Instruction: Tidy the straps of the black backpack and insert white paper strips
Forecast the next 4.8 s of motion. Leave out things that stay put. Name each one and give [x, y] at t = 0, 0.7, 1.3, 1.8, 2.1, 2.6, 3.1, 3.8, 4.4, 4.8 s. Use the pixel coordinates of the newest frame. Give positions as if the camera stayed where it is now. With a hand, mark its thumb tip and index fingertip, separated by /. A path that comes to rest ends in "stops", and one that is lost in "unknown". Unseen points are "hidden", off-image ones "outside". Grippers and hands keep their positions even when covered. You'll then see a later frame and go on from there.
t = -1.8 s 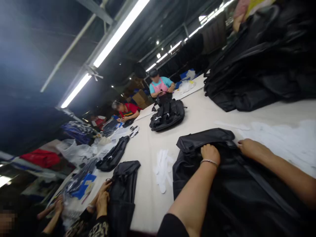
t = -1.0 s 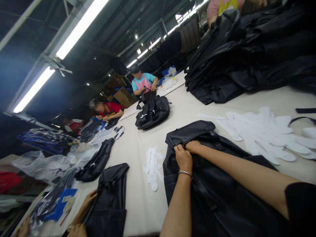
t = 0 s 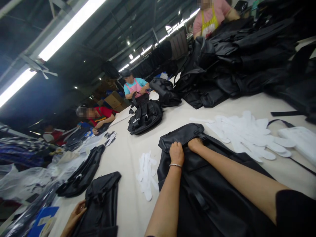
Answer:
black backpack: [207, 184] [209, 188] [210, 188] [212, 190] [209, 186] [212, 186] [215, 192] [219, 199] [218, 205] [218, 206]
left hand: [180, 148]/[181, 148] [164, 154]/[162, 150] [167, 162]/[165, 163] [163, 153]/[163, 157] [166, 156]/[165, 160] [165, 157]/[164, 160] [165, 155]/[163, 154] [174, 169]/[166, 158] outside/[188, 217] outside/[199, 218]

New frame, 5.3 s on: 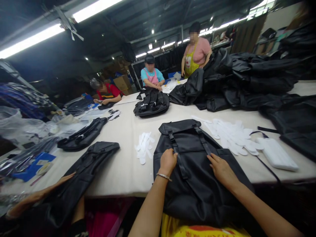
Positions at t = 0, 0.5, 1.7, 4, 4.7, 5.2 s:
black backpack: [195, 170] [195, 170] [197, 167] [185, 159] [209, 159] [215, 164]
left hand: [178, 154]/[177, 152] [201, 126]/[200, 130] [198, 129]/[196, 132] [168, 120]/[166, 119] [259, 142]/[258, 142] [168, 162]/[162, 157]
right hand: [211, 164]/[208, 157] [211, 158]/[217, 159] [217, 164]/[219, 169] [231, 184]/[226, 178] unknown

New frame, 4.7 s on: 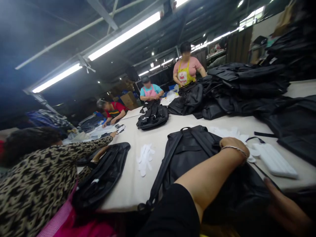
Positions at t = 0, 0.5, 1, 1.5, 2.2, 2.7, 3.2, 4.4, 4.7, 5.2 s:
black backpack: [202, 168] [207, 173] [193, 169] [176, 164] [172, 162] [174, 163] [175, 165] [181, 167] [184, 166] [179, 162]
left hand: [245, 148]/[245, 148] [163, 172]/[159, 168] unknown

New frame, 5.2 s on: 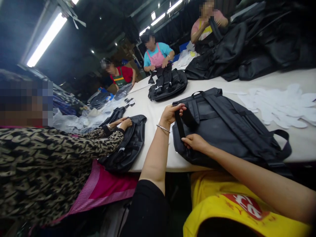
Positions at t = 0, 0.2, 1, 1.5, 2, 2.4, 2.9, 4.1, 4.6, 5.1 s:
black backpack: [222, 128] [223, 129] [247, 131] [248, 131] [224, 137] [230, 138] [267, 130] [253, 132] [261, 133] [244, 136]
left hand: [181, 105]/[182, 106] [183, 107]/[184, 108] [212, 135]/[210, 123] [201, 133]/[199, 127] [174, 176]/[173, 162] [294, 173]/[285, 172] [305, 111]/[293, 111] outside/[309, 98] [276, 75]/[265, 71] [236, 84]/[234, 84]
right hand: [182, 139]/[186, 146] [185, 142]/[189, 145] [203, 153]/[198, 154] [201, 161]/[195, 152] outside [312, 173]/[299, 167] outside/[301, 111] [308, 123]/[305, 136] [294, 103]/[291, 115] [266, 101]/[271, 109]

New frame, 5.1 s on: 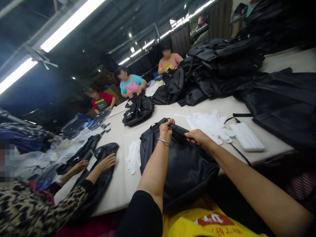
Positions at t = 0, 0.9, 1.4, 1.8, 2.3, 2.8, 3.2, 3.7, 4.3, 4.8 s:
black backpack: [178, 163] [176, 163] [174, 167] [173, 167] [174, 167] [175, 163] [174, 167] [176, 172] [170, 170] [170, 166]
left hand: [171, 120]/[169, 120] [179, 124]/[182, 121] [173, 130]/[177, 126] [174, 135]/[177, 130] [188, 148]/[178, 131] [197, 154]/[190, 142] [200, 159]/[202, 150] [221, 223]/[228, 214] [175, 145]/[176, 143] [180, 155]/[180, 148]
right hand: [185, 134]/[189, 141] [206, 148]/[203, 150] [195, 154]/[194, 148] [186, 146]/[186, 148] [188, 149]/[190, 152] [209, 161]/[210, 165] [210, 167]/[206, 165] [194, 159]/[196, 169] [173, 129]/[172, 130] [189, 159]/[190, 159]

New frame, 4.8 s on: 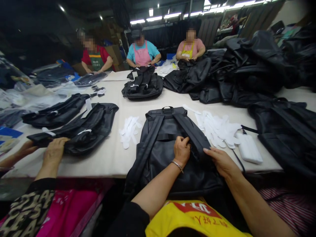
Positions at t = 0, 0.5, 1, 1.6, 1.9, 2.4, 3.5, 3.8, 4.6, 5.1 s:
black backpack: [175, 151] [175, 151] [174, 151] [173, 151] [173, 149] [180, 154] [182, 154] [177, 153] [167, 154] [169, 154]
white paper strip: hidden hidden hidden hidden hidden hidden hidden hidden [229, 133] [235, 134]
left hand: [188, 145]/[190, 138] [197, 153]/[198, 153] [204, 161]/[204, 155] [200, 151]/[199, 151] [195, 149]/[196, 151] [191, 149]/[198, 151] [192, 149]/[194, 152] [186, 150]/[189, 153] [180, 155]/[181, 159] [177, 153]/[179, 157]
right hand: [204, 151]/[202, 151] [206, 151]/[205, 154] [206, 153]/[207, 159] [201, 155]/[205, 162] [202, 158]/[202, 160] [196, 169]/[200, 172] [212, 170]/[214, 164] [215, 174]/[214, 170] [222, 132]/[225, 132] [224, 133]/[226, 136]

